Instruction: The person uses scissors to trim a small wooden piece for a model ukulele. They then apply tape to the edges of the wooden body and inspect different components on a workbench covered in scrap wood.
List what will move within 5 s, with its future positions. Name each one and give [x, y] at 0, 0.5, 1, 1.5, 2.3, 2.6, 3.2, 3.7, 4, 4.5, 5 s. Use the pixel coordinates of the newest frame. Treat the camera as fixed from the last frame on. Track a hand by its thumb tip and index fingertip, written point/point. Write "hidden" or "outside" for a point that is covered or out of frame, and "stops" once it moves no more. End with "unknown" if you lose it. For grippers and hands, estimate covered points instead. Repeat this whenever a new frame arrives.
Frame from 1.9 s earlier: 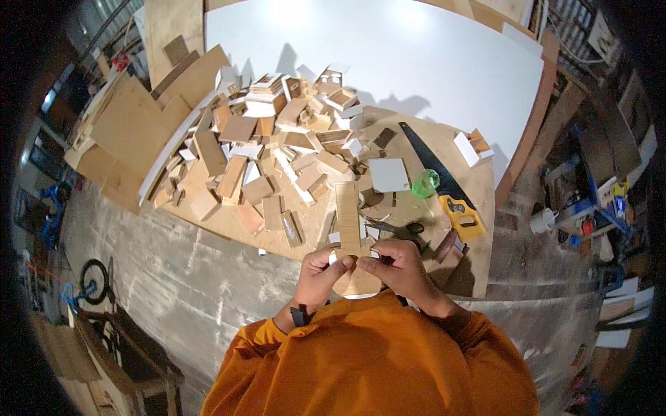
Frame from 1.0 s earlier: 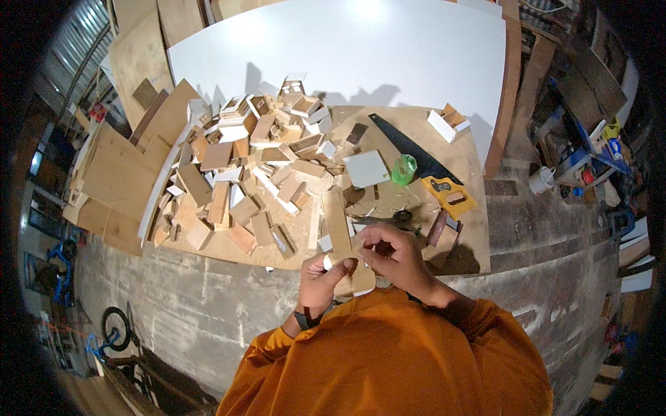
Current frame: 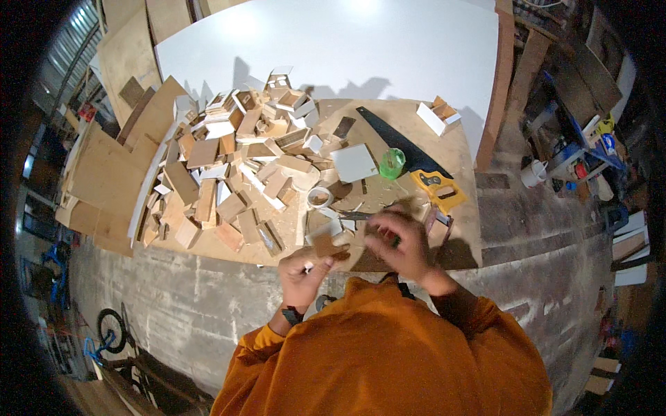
small wooden model ukulele: [327, 248] [315, 252] [318, 251] [301, 263] [331, 266] [331, 266] [335, 266] [338, 267] [340, 267] [344, 268] [328, 262]
black-handled scissors: [359, 215] [359, 215] [371, 217] [363, 241] [318, 287] [318, 284] [319, 283] [326, 286] [326, 288] [327, 288] [352, 278]
left hand: [326, 260]/[329, 250] [315, 252]/[318, 245] [321, 255]/[323, 247] [308, 274]/[308, 261] [328, 285]/[329, 273] [331, 284]/[330, 270] [331, 285]/[332, 273] [335, 285]/[333, 277] [337, 285]/[337, 273] [340, 287]/[340, 274] [334, 276]/[336, 263]
right hand: [370, 241]/[371, 225] [409, 226]/[410, 215] [397, 215]/[389, 202] [398, 250]/[390, 226] [385, 299]/[373, 258] [387, 297]/[374, 257] [385, 297]/[374, 256] [393, 293]/[381, 261] [390, 298]/[381, 259] [395, 297]/[382, 256] [398, 288]/[385, 243]

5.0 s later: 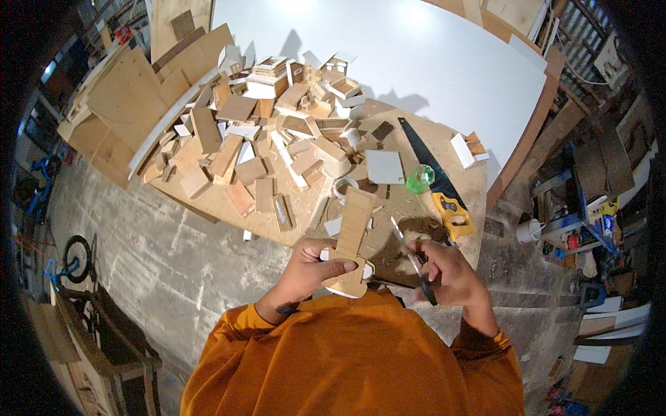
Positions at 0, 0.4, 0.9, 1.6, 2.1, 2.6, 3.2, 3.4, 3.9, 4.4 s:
small wooden model ukulele: [349, 252] [347, 244] [357, 261] [373, 261] [360, 266] [369, 278] [372, 284] [375, 286] [376, 289] [377, 293]
black-handled scissors: [415, 265] [406, 241] [389, 239] [418, 246] [415, 288] [400, 298] [401, 301] [400, 300] [400, 303] [396, 306]
left hand: [351, 266]/[355, 254] [349, 253]/[352, 241] [352, 266]/[363, 239] [369, 263]/[366, 257] [361, 274]/[366, 267] [369, 297]/[375, 289] [370, 304]/[373, 297] [371, 305]/[373, 299] [375, 310]/[377, 303] [374, 313]/[377, 308]
right hand: [408, 294]/[408, 247] [371, 273]/[383, 241] [382, 268]/[372, 245] [388, 270]/[397, 247] [401, 310]/[407, 287] [407, 333]/[410, 298] [407, 337]/[414, 303] [402, 335]/[411, 296] [406, 336]/[413, 303] [405, 341]/[405, 300]

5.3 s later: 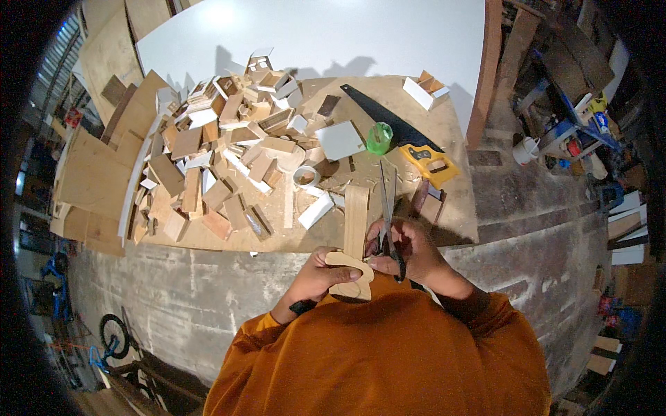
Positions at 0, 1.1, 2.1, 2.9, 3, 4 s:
small wooden model ukulele: [352, 255] [357, 253] [342, 259] [339, 207] [340, 207] [333, 210]
black-handled scissors: [388, 227] [400, 219] [365, 216] [373, 205] [373, 206] [383, 226]
left hand: [355, 275]/[359, 264] [360, 269]/[367, 259] [338, 244]/[348, 241] [342, 229]/[352, 232] [342, 228]/[353, 231] [335, 227]/[340, 232]
right hand: [369, 264]/[369, 238] [370, 251]/[372, 224] [385, 217]/[358, 203] [357, 231]/[360, 209] [357, 232]/[361, 210] [393, 249]/[394, 215]

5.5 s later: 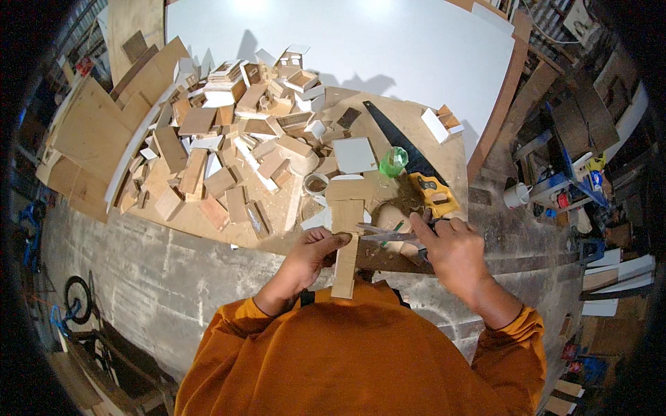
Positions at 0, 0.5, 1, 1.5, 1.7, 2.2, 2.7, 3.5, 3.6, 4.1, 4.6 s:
small wooden model ukulele: [348, 226] [341, 212] [344, 211] [345, 211] [347, 211] [348, 210] [350, 212] [348, 212] [349, 212] [352, 218] [353, 223]
black-handled scissors: [401, 237] [402, 232] [389, 235] [385, 234] [387, 235] [385, 235] [385, 237] [407, 243] [413, 235] [383, 222] [375, 239]
left hand: [345, 233]/[341, 246] [336, 227]/[340, 236] [344, 227]/[352, 238] [354, 229]/[352, 247] [353, 227]/[352, 244] [355, 231]/[353, 244] [352, 234]/[360, 241] [354, 230]/[353, 249] [353, 231]/[355, 245] [346, 236]/[348, 245] [350, 244]/[348, 253]
right hand: [435, 244]/[418, 217] [420, 247]/[416, 218] [403, 253]/[404, 224] [399, 255]/[403, 226] [400, 256]/[404, 228] [398, 257]/[405, 231] [395, 261]/[403, 239] [388, 256]/[411, 226] [391, 254]/[414, 223] [379, 246]/[389, 207] [383, 208]/[376, 193]

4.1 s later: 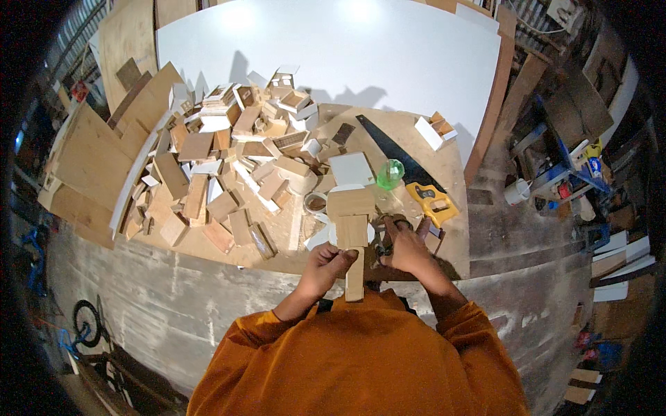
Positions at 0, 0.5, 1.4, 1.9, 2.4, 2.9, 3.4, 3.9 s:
small wooden model ukulele: [353, 234] [355, 239] [354, 239] [362, 231] [364, 229] [347, 227] [346, 246] [331, 245]
black-handled scissors: [385, 234] [377, 252] stops
left hand: [348, 251]/[351, 260] [353, 259]/[352, 268] [333, 238]/[343, 244] [353, 256]/[361, 260] [323, 238]/[351, 250] [329, 229]/[338, 238] [333, 245]/[340, 247] [317, 243]/[322, 242]
right hand: [382, 258]/[389, 219] [383, 221]/[375, 207] [365, 230]/[364, 212] [374, 225]/[375, 204] [384, 220]/[382, 204] [372, 229]/[367, 215] [360, 243]/[356, 237] [346, 244]/[339, 240]

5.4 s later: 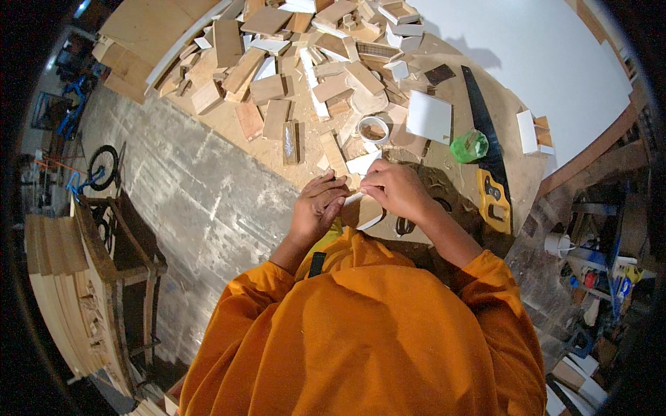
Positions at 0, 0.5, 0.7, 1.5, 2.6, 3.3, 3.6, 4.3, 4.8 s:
small white tape strip: [354, 198] [365, 180] [364, 181] [362, 179] [391, 176] stops
right hand: [366, 190]/[367, 187] [370, 197]/[369, 192] [370, 198]/[370, 192] [368, 195]/[367, 191] [412, 189]/[404, 178] [483, 144]/[486, 130] [440, 168]/[439, 156] [394, 200]/[390, 189] [375, 209]/[366, 193]

